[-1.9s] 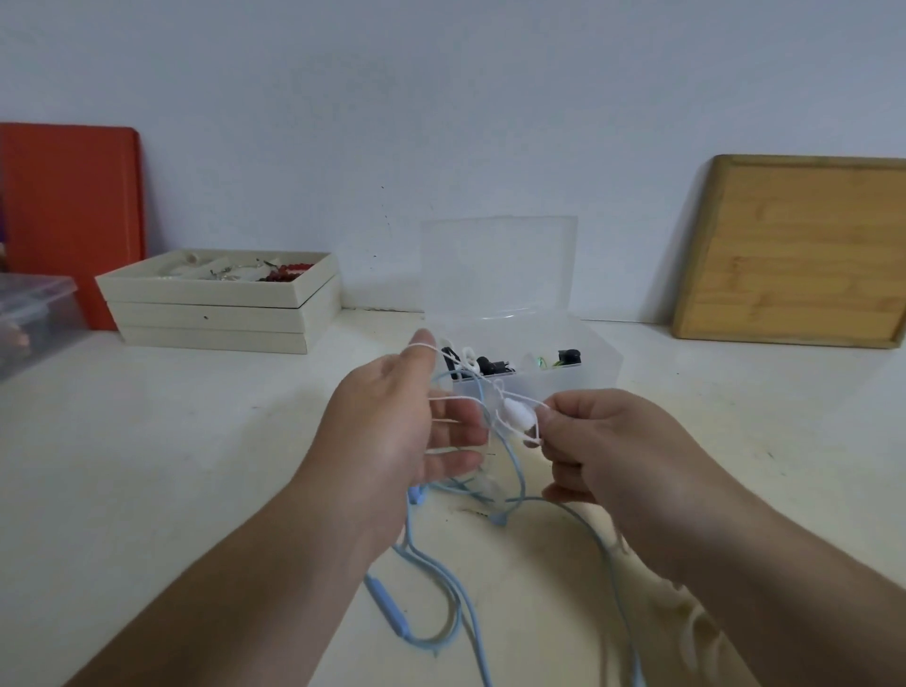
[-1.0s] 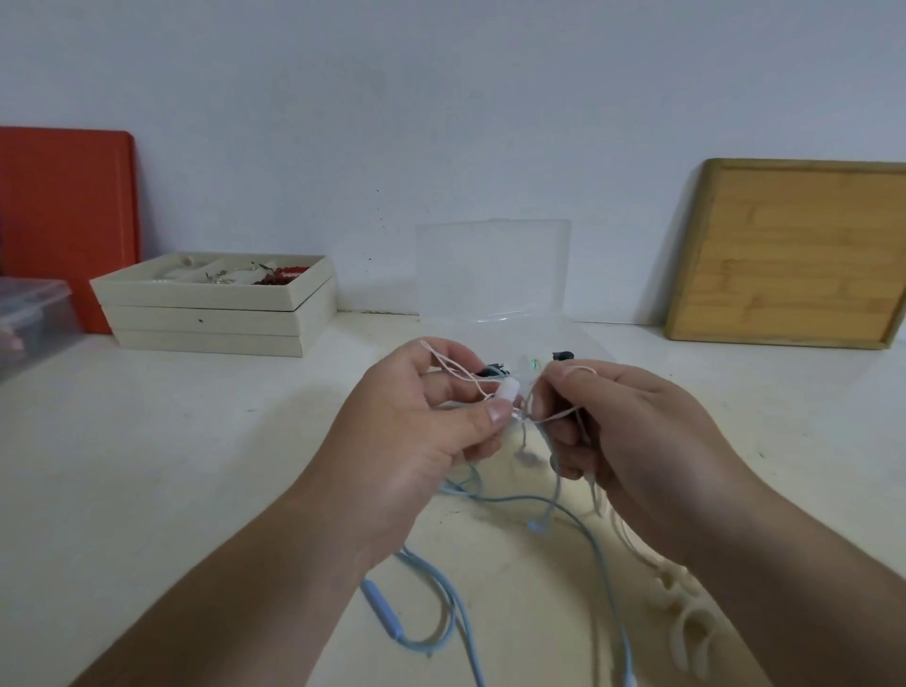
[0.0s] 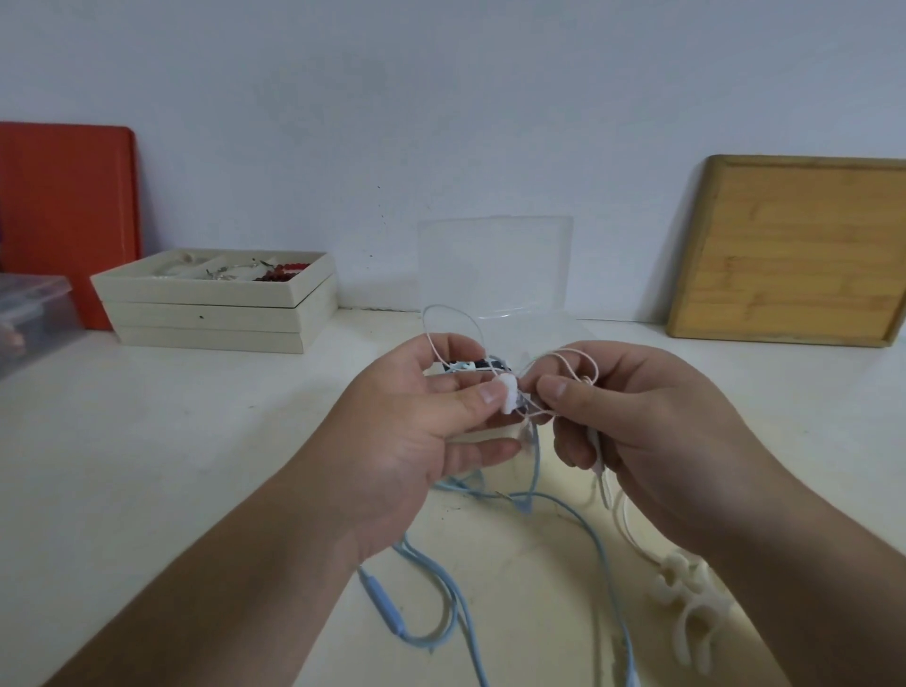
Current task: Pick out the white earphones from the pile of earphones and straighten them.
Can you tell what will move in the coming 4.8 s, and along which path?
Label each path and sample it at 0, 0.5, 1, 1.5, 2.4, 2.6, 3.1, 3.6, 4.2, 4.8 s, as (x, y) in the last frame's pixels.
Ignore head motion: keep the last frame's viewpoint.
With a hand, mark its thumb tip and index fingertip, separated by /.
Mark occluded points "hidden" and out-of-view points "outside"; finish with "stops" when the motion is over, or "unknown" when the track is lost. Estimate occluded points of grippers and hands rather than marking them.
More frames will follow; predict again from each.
white earphones: (518, 391) (518, 395) (515, 402) (529, 387) (554, 351) (548, 368) (554, 391) (529, 387) (517, 397) (523, 370)
left hand: (512, 398)/(497, 356) (512, 398)/(493, 349) (490, 416)/(487, 320) (420, 335)/(409, 322) (419, 303)/(406, 352) (472, 349)/(471, 388) (558, 389)/(544, 399) (498, 376)/(506, 375) (474, 363)/(492, 375) (440, 349)/(399, 371)
right hand: (542, 387)/(521, 399) (540, 399)/(532, 403) (555, 376)/(553, 363) (574, 372)/(567, 365) (628, 347)/(616, 336) (609, 350)/(597, 342) (601, 366)/(550, 370) (563, 434)/(531, 405) (527, 416)/(540, 434) (591, 377)/(588, 399)

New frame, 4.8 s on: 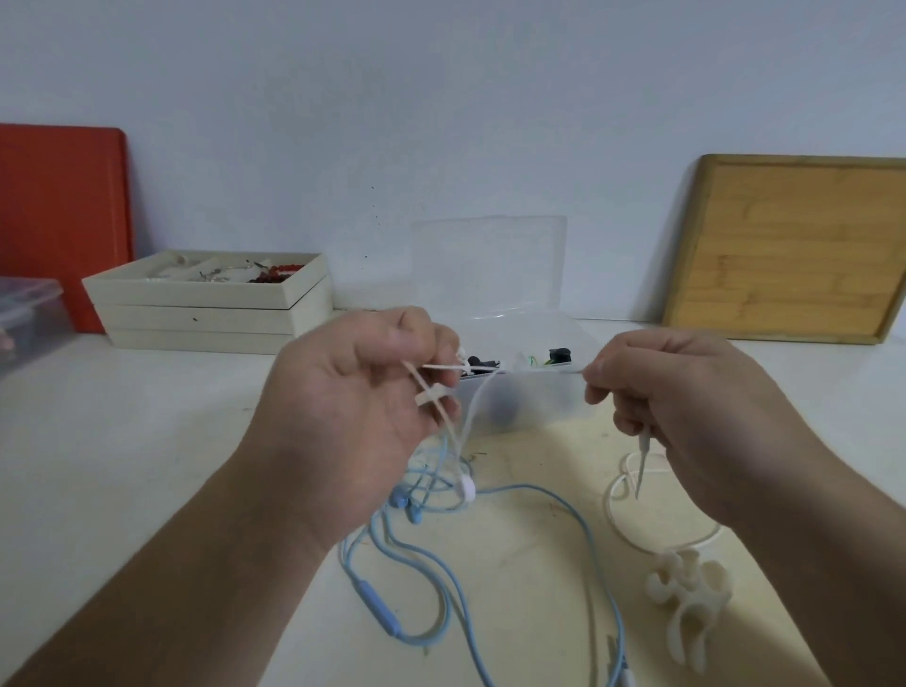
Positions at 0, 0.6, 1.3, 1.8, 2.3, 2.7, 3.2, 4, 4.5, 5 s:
white earphones: (517, 370) (629, 281) (684, 356) (563, 382) (549, 410) (540, 420) (529, 421) (531, 414) (555, 393) (652, 417)
blue earphones: (426, 538) (430, 530) (445, 569) stops
left hand: (432, 349)/(392, 372) (417, 376)/(441, 381) (400, 448)/(445, 408) (556, 397)/(541, 373) (536, 417)/(533, 415) (512, 401)/(520, 382) (497, 379)/(515, 389) (447, 381)/(453, 299) (424, 341)/(434, 320) (562, 385)/(540, 343)
right hand: (585, 377)/(582, 398) (740, 244)/(741, 273) (761, 232)/(777, 281) (611, 374)/(647, 404) (545, 394)/(632, 393) (532, 411)/(618, 398) (524, 428)/(610, 403) (558, 425)/(584, 417) (585, 379)/(644, 384) (654, 316)/(623, 343)

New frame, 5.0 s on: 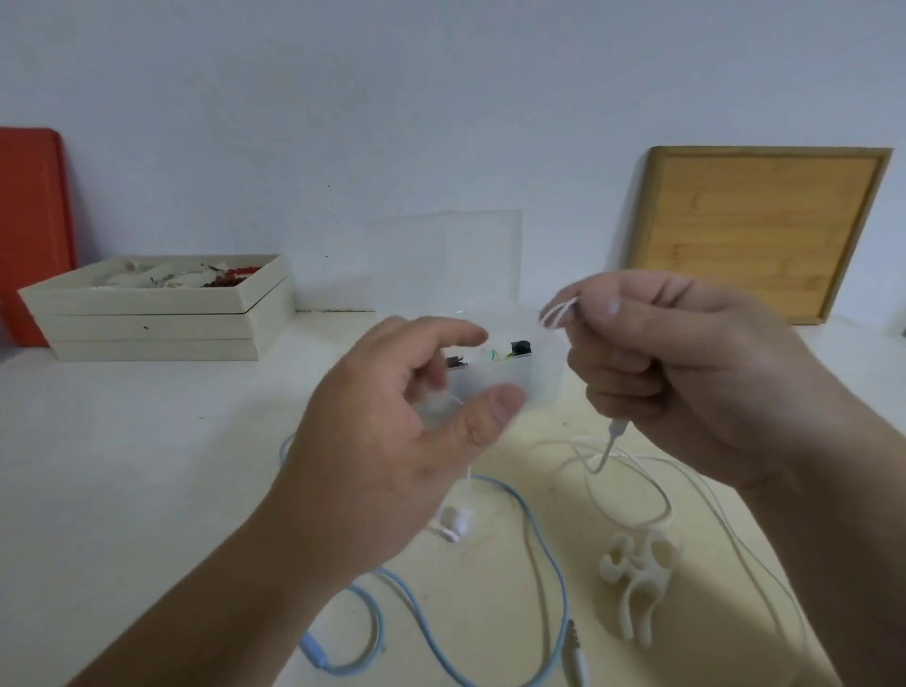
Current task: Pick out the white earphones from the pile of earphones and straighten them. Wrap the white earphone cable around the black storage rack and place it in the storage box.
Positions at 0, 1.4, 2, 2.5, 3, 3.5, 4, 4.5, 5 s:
white earphones: (587, 404) (675, 413) (600, 455) (539, 434) (550, 455) (569, 456) (580, 328) (623, 366) (543, 410)
black cable winder rack: hidden hidden (459, 370) (447, 371) (474, 385) (493, 411) (502, 402) (502, 451) (496, 434)
left hand: (499, 377)/(485, 336) (818, 558)/(822, 563) (462, 374)/(475, 354) (449, 371)/(438, 321) (469, 385)/(480, 363) (516, 413)/(499, 393) (482, 401)/(518, 381) (485, 445)/(527, 434) (478, 430)/(527, 416)
right hand: (586, 305)/(557, 333) (698, 311)/(696, 338) (556, 377)/(562, 402) (493, 392)/(484, 418) (498, 387)/(503, 413) (520, 378)/(520, 405) (678, 256)/(665, 272) (754, 281)/(744, 288) (563, 315)/(524, 345)

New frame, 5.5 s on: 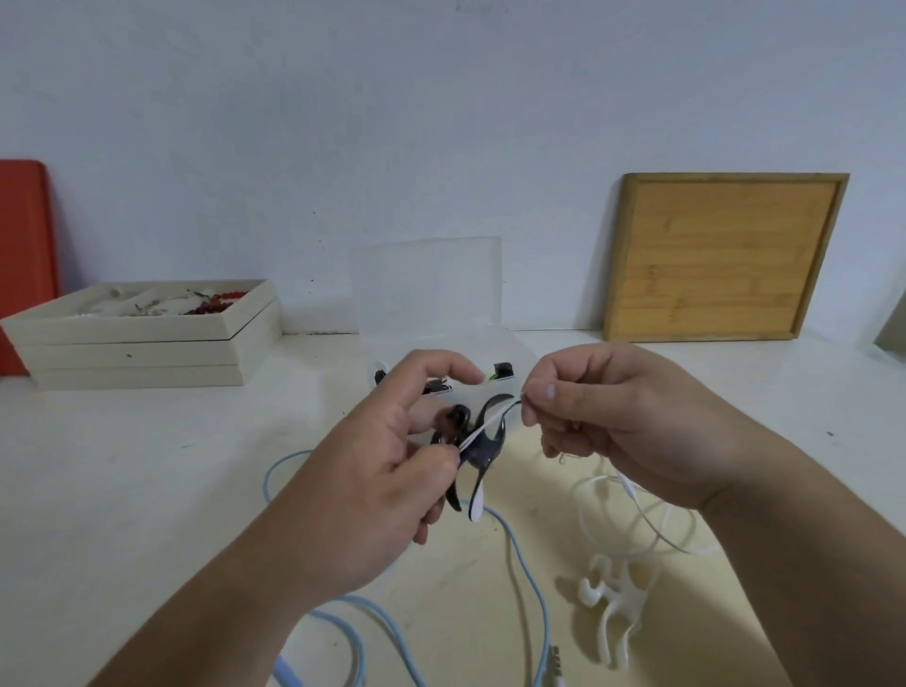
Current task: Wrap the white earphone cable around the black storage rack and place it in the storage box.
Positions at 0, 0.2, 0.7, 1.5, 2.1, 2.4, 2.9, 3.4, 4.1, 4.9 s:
white earphones: (518, 414) (521, 411) (522, 408) (450, 432) (517, 443) (496, 416) (435, 420) (498, 439) (427, 405) (511, 420)
black cable winder rack: (474, 446) (481, 451) (489, 445) (433, 394) (499, 450) (487, 417) (424, 399) (484, 446) (416, 390) (499, 434)
left hand: (444, 454)/(497, 396) (455, 459)/(489, 424) (471, 454)/(490, 412) (422, 403)/(421, 374) (493, 466)/(500, 420) (473, 436)/(475, 403) (418, 400)/(416, 378) (480, 455)/(491, 408) (408, 391)/(400, 368) (485, 448)/(492, 414)
right hand: (525, 391)/(529, 426) (529, 387)/(531, 419) (526, 376)/(544, 404) (459, 457)/(462, 510) (519, 353)/(533, 401) (493, 400)/(506, 456) (475, 445)/(496, 492) (502, 368)/(525, 409) (465, 440)/(480, 505) (517, 352)/(538, 405)

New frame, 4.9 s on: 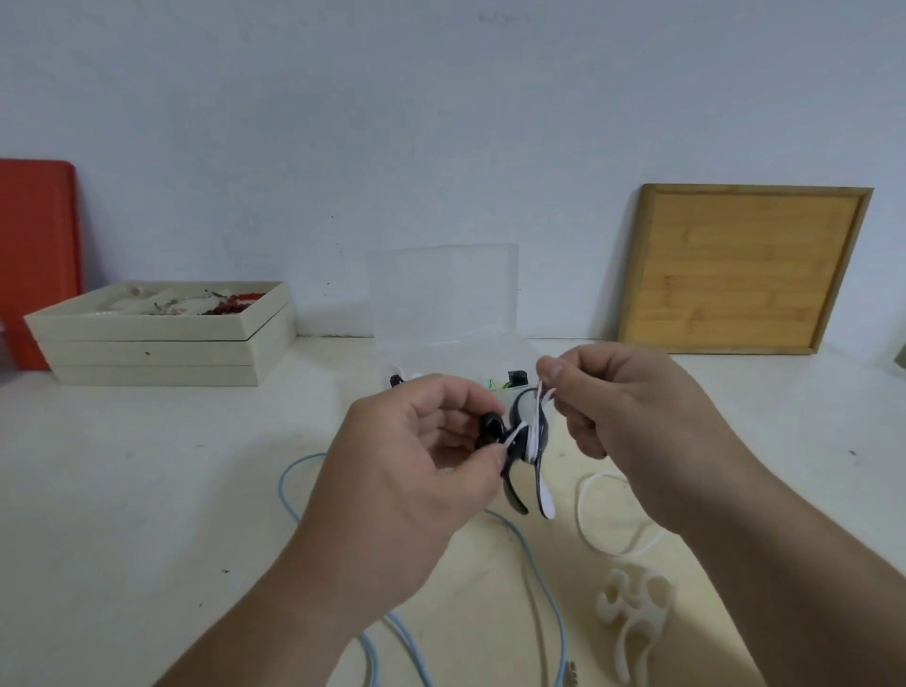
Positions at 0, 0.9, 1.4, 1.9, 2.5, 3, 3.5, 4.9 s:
white earphones: (531, 429) (491, 442) (538, 462) (465, 411) (471, 421) (534, 447) (449, 400) (530, 469)
black cable winder rack: (520, 443) (479, 437) (523, 465) (455, 399) (461, 414) (521, 453) (440, 394) (518, 467)
left hand: (505, 457)/(513, 423) (470, 452)/(490, 427) (515, 477)/(524, 421) (446, 400)/(436, 377) (457, 430)/(466, 401) (510, 467)/(516, 420) (433, 400)/(424, 378) (516, 482)/(528, 436)
right hand: (537, 361)/(558, 416) (507, 439)/(535, 467) (530, 378)/(562, 411) (475, 437)/(475, 494) (484, 450)/(498, 504) (547, 363)/(556, 404) (472, 463)/(476, 519) (546, 353)/(554, 387)

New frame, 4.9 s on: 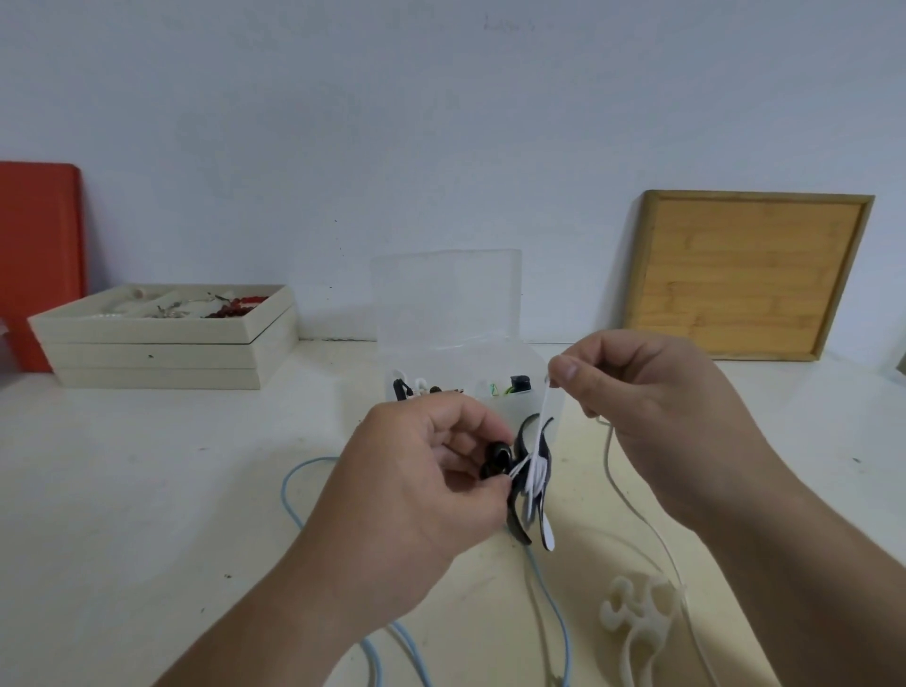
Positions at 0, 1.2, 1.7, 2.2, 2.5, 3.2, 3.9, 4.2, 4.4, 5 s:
white earphones: (535, 476) (485, 439) (529, 462) (422, 412) (407, 408) (435, 419) (514, 465) (538, 484) (541, 483) (515, 426)
black cable winder rack: (524, 473) (471, 428) (521, 462) (415, 410) (401, 404) (430, 418) (504, 467) (529, 485) (532, 482) (508, 426)
left hand: (521, 488)/(533, 443) (460, 448)/(476, 419) (497, 466)/(563, 440) (409, 412)/(441, 397) (389, 405)/(427, 365) (429, 416)/(456, 395) (497, 467)/(534, 426) (515, 492)/(539, 452) (518, 489)/(531, 462) (498, 445)/(496, 408)
right hand: (551, 359)/(559, 393) (506, 456)/(509, 491) (553, 414)/(560, 442) (631, 391)/(636, 388) (674, 342)/(656, 391) (711, 352)/(685, 338) (554, 360)/(550, 380) (551, 359)/(541, 367) (547, 367)/(540, 374) (494, 427)/(519, 474)

